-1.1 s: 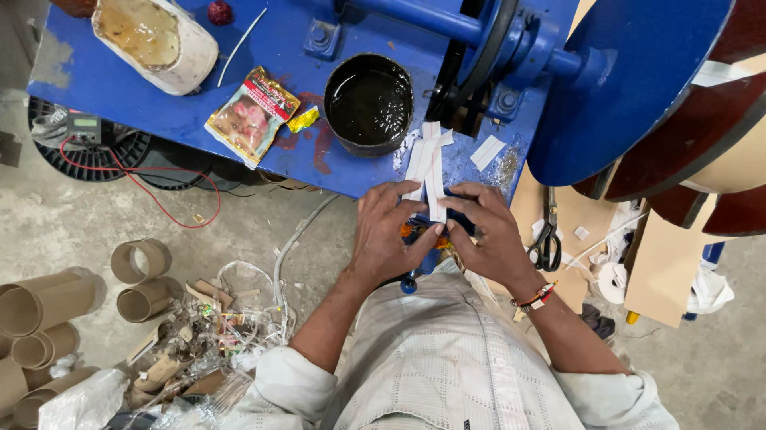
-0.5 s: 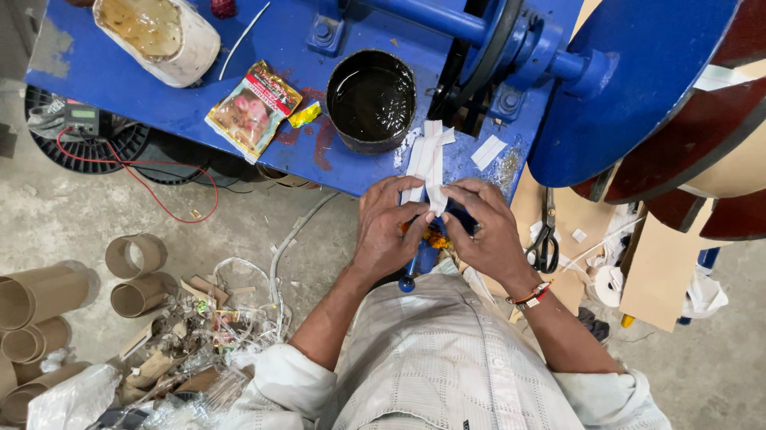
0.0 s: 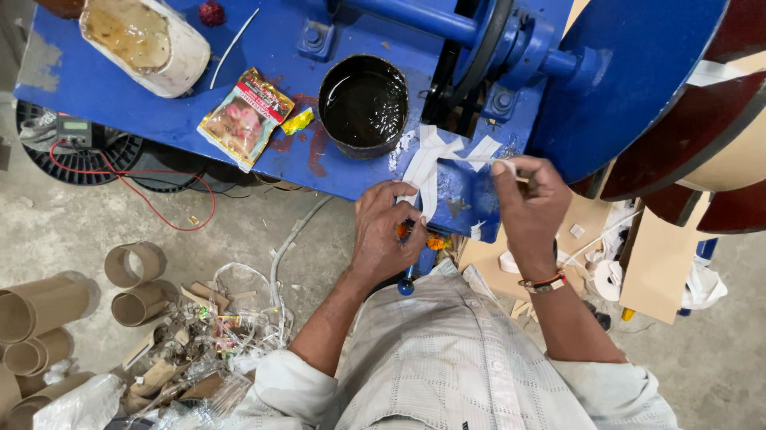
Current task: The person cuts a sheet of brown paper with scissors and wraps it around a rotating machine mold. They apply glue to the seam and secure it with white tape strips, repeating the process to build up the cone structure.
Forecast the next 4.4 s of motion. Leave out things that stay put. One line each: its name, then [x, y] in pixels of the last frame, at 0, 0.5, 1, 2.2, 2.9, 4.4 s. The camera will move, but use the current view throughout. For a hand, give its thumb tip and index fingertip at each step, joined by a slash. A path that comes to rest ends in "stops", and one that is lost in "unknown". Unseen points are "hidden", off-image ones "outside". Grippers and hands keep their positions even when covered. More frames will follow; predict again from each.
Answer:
short white tape strip: [481, 160] [534, 201] [579, 242] [714, 113] [709, 105] [713, 101]
left hand: [419, 223]/[417, 220] [405, 227]/[411, 206] [555, 258]/[558, 231] [727, 108]/[755, 113] [690, 94]/[650, 85] [735, 77]/[667, 76]
right hand: [497, 167]/[503, 167] [552, 212]/[571, 215] [573, 248]/[610, 233] [710, 117]/[737, 118] [724, 109]/outside [625, 128]/[740, 95]

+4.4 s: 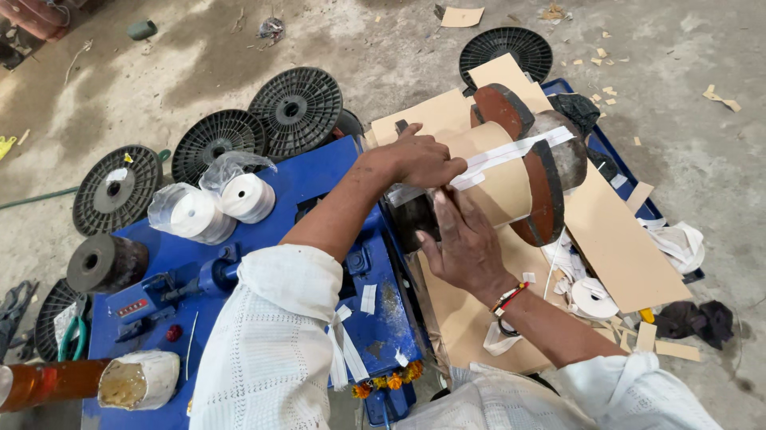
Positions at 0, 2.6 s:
left hand: [458, 164]/[441, 177] outside

